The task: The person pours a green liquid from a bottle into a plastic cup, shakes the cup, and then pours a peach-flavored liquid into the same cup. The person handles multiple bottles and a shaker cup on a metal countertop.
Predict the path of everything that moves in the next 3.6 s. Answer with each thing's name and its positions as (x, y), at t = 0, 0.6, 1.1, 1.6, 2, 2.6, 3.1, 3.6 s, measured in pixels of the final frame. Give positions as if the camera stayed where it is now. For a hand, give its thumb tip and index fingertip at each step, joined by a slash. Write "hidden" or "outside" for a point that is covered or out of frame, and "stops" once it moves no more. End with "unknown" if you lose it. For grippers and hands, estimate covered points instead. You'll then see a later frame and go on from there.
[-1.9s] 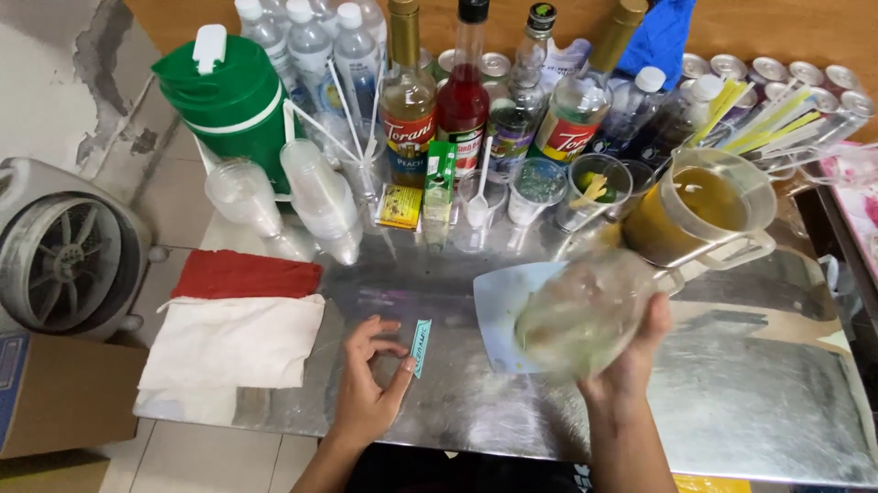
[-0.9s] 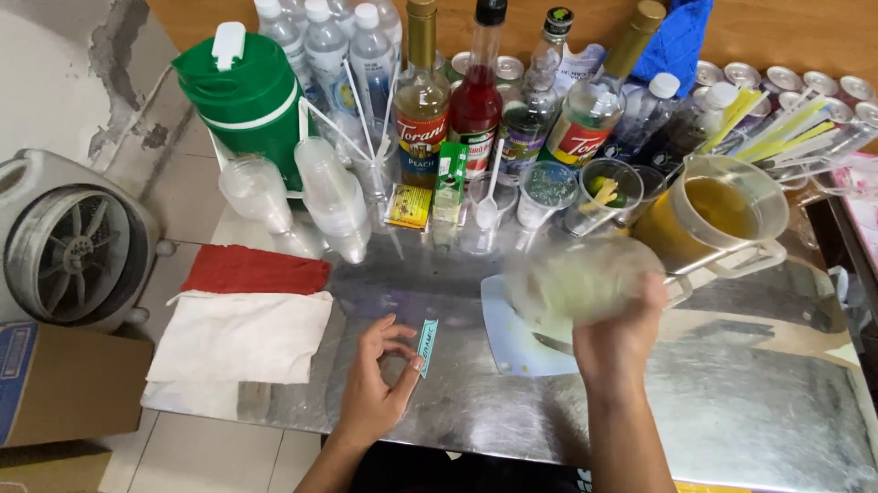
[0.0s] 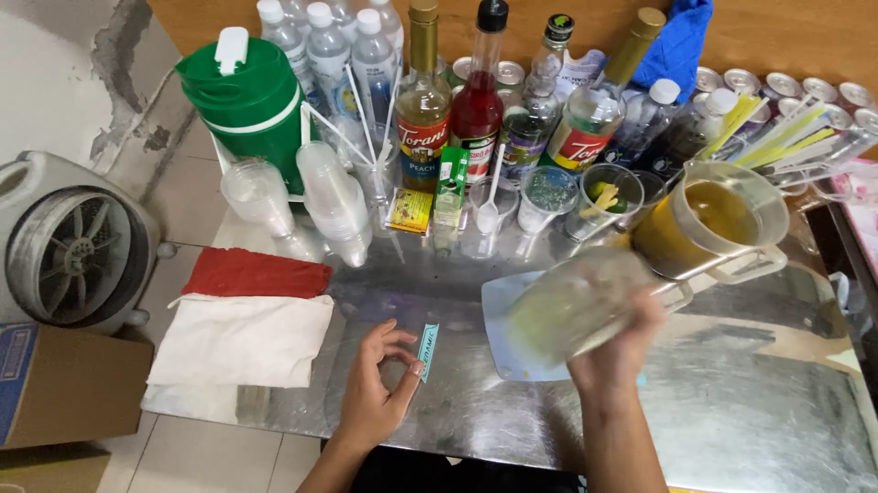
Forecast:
clear plastic cocktail shaker: (579, 304) (583, 316) (579, 298) (586, 305) (602, 300) (593, 297) (584, 291) (588, 159)
right hand: (640, 290)/(607, 265) (618, 291)/(642, 278) (611, 291)/(659, 280) (654, 296)/(602, 263) (654, 293)/(614, 262) (651, 292)/(629, 285) (616, 295)/(671, 272) (565, 172)/(672, 22)

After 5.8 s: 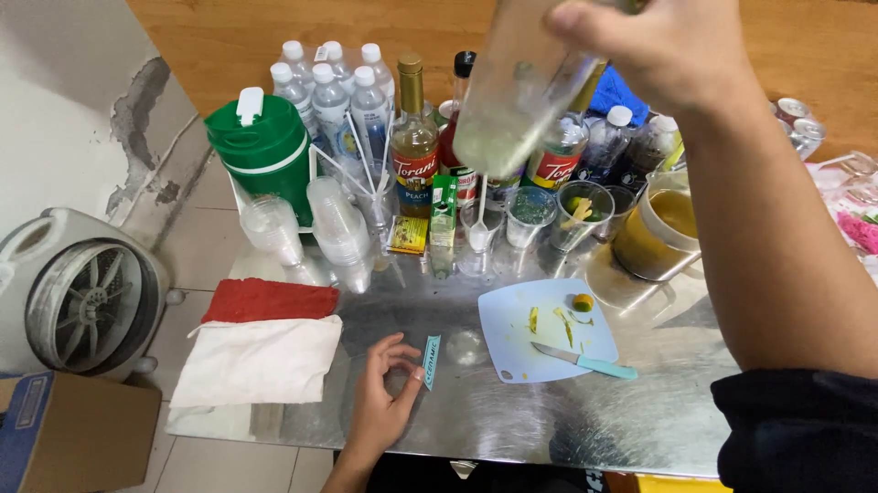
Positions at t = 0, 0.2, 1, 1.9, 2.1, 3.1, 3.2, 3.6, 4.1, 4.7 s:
clear plastic cocktail shaker: hidden hidden (481, 131) (398, 263) (392, 276) stops
clear plastic cup: (269, 222) (269, 222) (269, 222) (269, 222) (269, 222) (260, 216) (253, 213) (239, 255) (196, 332) (226, 372)
white cloth: (258, 362) (258, 362) (258, 362) (258, 362) (258, 362) (258, 362) (258, 362) (258, 362) (262, 374) (189, 423)
left hand: (419, 369)/(403, 337) (424, 338)/(417, 311) (423, 208)/(490, 216) (434, 295)/(384, 248) (420, 314)/(375, 262) (285, 221)/(219, 188) (283, 223)/(211, 189) (277, 266)/(180, 237) (204, 340)/(142, 316) (265, 365)/(216, 336)

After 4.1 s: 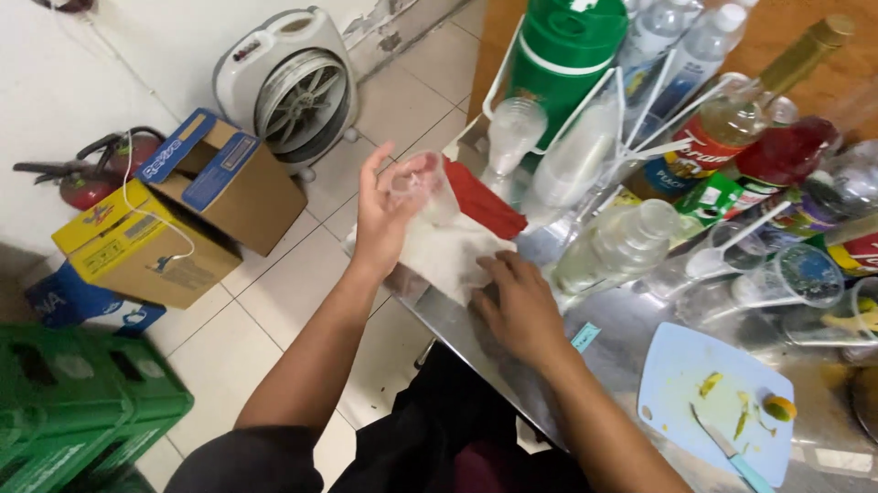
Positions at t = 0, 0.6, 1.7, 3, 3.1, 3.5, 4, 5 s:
clear plastic cup: (418, 188) (429, 242) (528, 325) (409, 270) (379, 270) (393, 241) (411, 194) (669, 361)
white cloth: (446, 257) (417, 269) (528, 347) (474, 280) (474, 246) (438, 219) (435, 249) (434, 232)
left hand: (429, 200)/(388, 147) (473, 257)/(442, 203) (562, 371)/(555, 294) (465, 309)/(426, 230) (428, 306)/(376, 222) (430, 260)/(408, 217) (440, 221)/(426, 174) (666, 405)/(669, 304)
right hand: (477, 299)/(482, 269) (490, 275)/(476, 278) (543, 305)/(541, 290) (508, 249)/(484, 237) (522, 227)/(486, 203) (475, 256)/(491, 236) (447, 306)/(444, 302) (631, 418)/(648, 378)

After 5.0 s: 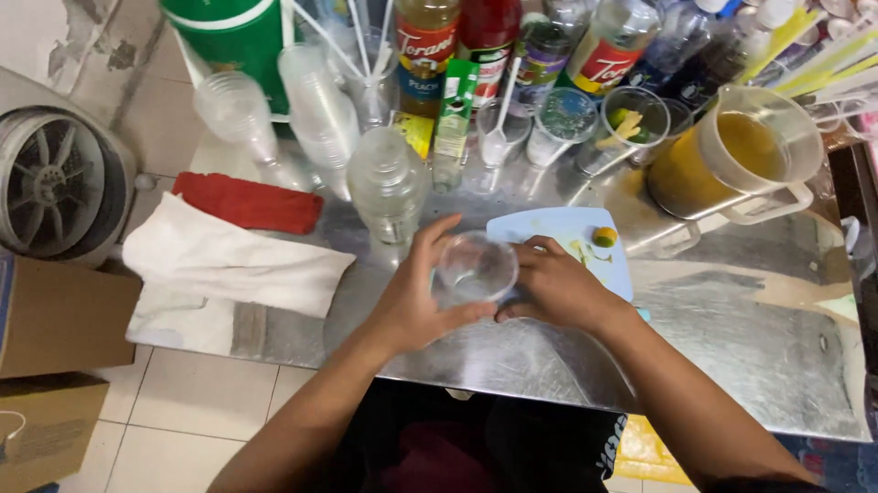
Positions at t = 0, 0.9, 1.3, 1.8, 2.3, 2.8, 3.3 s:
clear plastic cocktail shaker: (387, 185) (387, 185) (387, 185) (387, 185) (387, 183) (461, 228) (436, 195)
clear plastic cup: (475, 271) (542, 242) (538, 246) stops
light blue cutting board: (562, 257) (642, 281) stops
left hand: (491, 311)/(454, 216) (542, 264)/(549, 193) (527, 270)/(539, 186) (511, 294)/(507, 206) (422, 229)/(360, 156) (490, 270)/(472, 179) (465, 231)/(429, 163)
right hand: (497, 322)/(496, 278) (548, 278)/(578, 220) (517, 270)/(564, 217) (544, 318)/(619, 280) (532, 352)/(543, 341) (486, 258)/(546, 181) (548, 263)/(569, 217)

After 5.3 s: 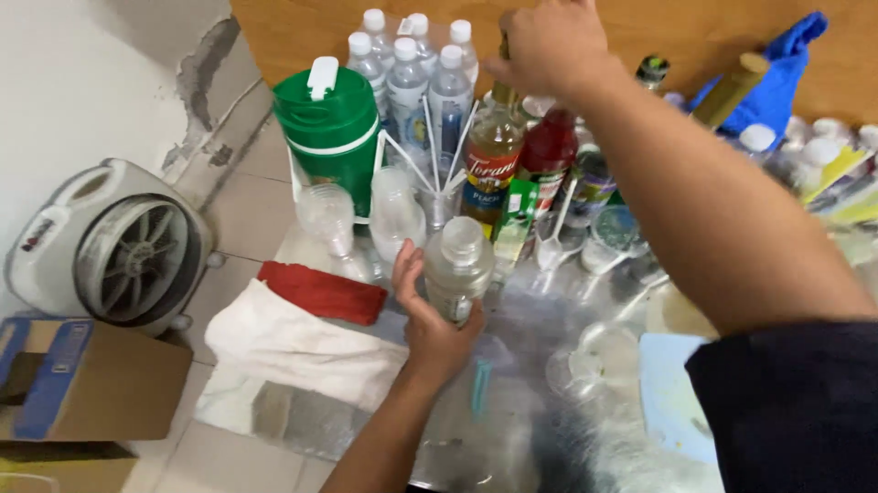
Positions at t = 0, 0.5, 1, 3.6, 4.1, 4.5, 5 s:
Torani peach syrup bottle: (494, 148) (520, 190) (573, 277) (504, 91) (495, 151) stops
Torani lychee syrup bottle: (679, 144) (679, 144) (679, 144) (679, 144) (679, 144) (679, 144) (702, 140)
left hand: (473, 296)/(419, 263) (502, 326)/(419, 275) (590, 424)/(495, 295) (495, 279)/(459, 241) (495, 282)/(459, 243) (501, 292)/(452, 251) (553, 375)/(519, 351)

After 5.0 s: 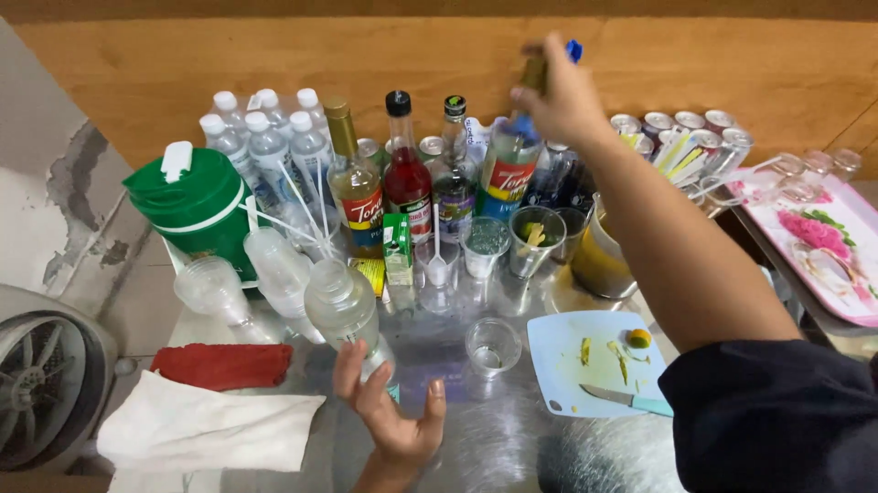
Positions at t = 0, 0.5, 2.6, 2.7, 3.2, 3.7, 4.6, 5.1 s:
Torani lychee syrup bottle: (512, 157) hidden (528, 117) (522, 123) (502, 174) (503, 184) (503, 184) hidden
blueberry syrup bottle with purple label: (454, 192) (454, 192) (454, 192) (454, 192) (454, 192) (454, 192) (462, 241) (468, 276)
left hand: (432, 381)/(389, 368) (490, 345)/(453, 288) (400, 457)/(385, 434) (400, 456)/(384, 435) (405, 452)/(394, 436) (406, 454)/(395, 437) (392, 457)/(385, 442) (412, 449)/(384, 369)

